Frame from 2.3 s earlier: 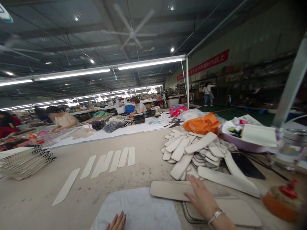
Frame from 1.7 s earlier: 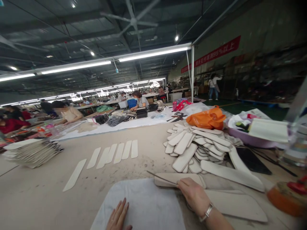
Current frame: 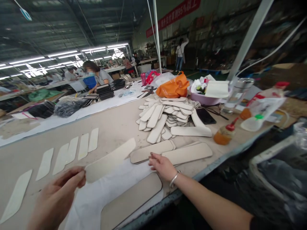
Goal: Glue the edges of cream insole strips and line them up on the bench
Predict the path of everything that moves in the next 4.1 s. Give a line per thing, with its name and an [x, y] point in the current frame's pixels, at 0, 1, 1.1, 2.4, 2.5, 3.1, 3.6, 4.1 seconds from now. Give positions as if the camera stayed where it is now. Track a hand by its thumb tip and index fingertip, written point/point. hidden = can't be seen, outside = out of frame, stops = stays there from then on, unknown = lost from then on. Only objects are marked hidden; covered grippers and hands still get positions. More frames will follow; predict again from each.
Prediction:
thin cream insole strip: [111, 160] [132, 206] [129, 206] stops
left hand: [84, 174]/[84, 171] [101, 217]/[102, 221] [100, 218]/[103, 222] [105, 217]/[102, 225] [104, 218]/[101, 222] outside/[105, 228] [101, 220]/[106, 214] outside/[107, 227]
right hand: [150, 160]/[148, 155] [156, 180]/[157, 179] [156, 180]/[157, 179] [156, 178]/[157, 175] stops

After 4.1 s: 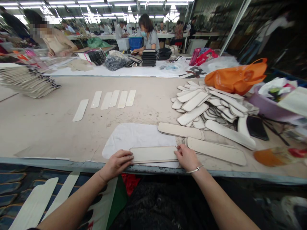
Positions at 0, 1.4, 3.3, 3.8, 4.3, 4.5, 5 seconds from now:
thin cream insole strip: [153, 154] [153, 154] [157, 154] [216, 155] stops
right hand: [176, 151]/[177, 149] [145, 168]/[148, 148] [179, 148]/[184, 152] [191, 137]/[197, 126] [189, 136]/[194, 127] [190, 135]/[193, 130] [194, 126]/[195, 128]

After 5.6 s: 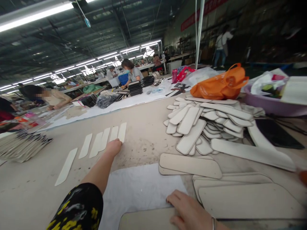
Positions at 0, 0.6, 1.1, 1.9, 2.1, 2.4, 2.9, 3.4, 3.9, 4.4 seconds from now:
beige dark-edged insole base: [151, 220] outside stops
thin cream insole strip: [122, 132] [124, 135] [133, 220] outside outside outside outside [156, 229] [156, 226] [156, 225]
left hand: [121, 144]/[120, 146] [119, 144]/[118, 145] outside/[101, 221] unknown
right hand: [177, 219]/[168, 208] [172, 201]/[167, 182] [181, 198]/[180, 199] outside/[181, 228] outside/[192, 222] [192, 221]/[194, 219] [192, 221]/[193, 220] [191, 217]/[192, 216] [191, 215]/[193, 211] [192, 215]/[193, 211]

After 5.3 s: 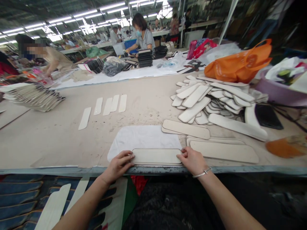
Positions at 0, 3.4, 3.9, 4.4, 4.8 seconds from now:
beige dark-edged insole base: [156, 158] hidden [164, 157] [159, 150] [206, 68]
thin cream insole strip: [156, 156] hidden [152, 149] [145, 145] [183, 72]

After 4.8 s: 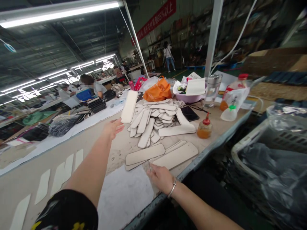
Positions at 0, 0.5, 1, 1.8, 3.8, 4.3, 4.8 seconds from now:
thin cream insole strip: [129, 107] [132, 115] stops
beige dark-edged insole base: [145, 154] [145, 154] [145, 154] [145, 153] [111, 211] [107, 215] [107, 215]
thin cream insole strip: [79, 159] [79, 159] [79, 159] [79, 159] [81, 167] outside [108, 225]
left hand: [123, 117]/[121, 119] [144, 165]/[158, 166] [140, 218]/[167, 219] [131, 159]/[130, 154] [65, 193]/[65, 191] unknown
right hand: [148, 172]/[149, 169] [149, 172]/[149, 175] [141, 193]/[146, 204] [144, 196]/[143, 197] [138, 190]/[137, 177] [139, 186]/[138, 187] [137, 192]/[140, 194]

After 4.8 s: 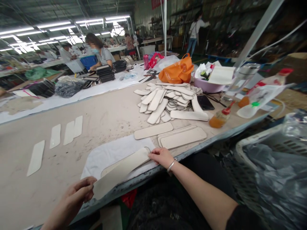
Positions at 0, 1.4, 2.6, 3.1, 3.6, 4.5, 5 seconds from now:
thin cream insole strip: [122, 172] [125, 164] stops
left hand: [94, 184]/[95, 187] [103, 172]/[101, 177] [102, 172]/[99, 172] [106, 186]/[109, 181] [106, 186]/[109, 181] [106, 186]/[109, 182] [103, 188]/[106, 183]
right hand: [148, 155]/[149, 158] [149, 154]/[152, 158] [149, 154]/[152, 158] [148, 155]/[151, 158] [149, 155]/[151, 158] [146, 155]/[148, 150] [140, 171]/[141, 153]

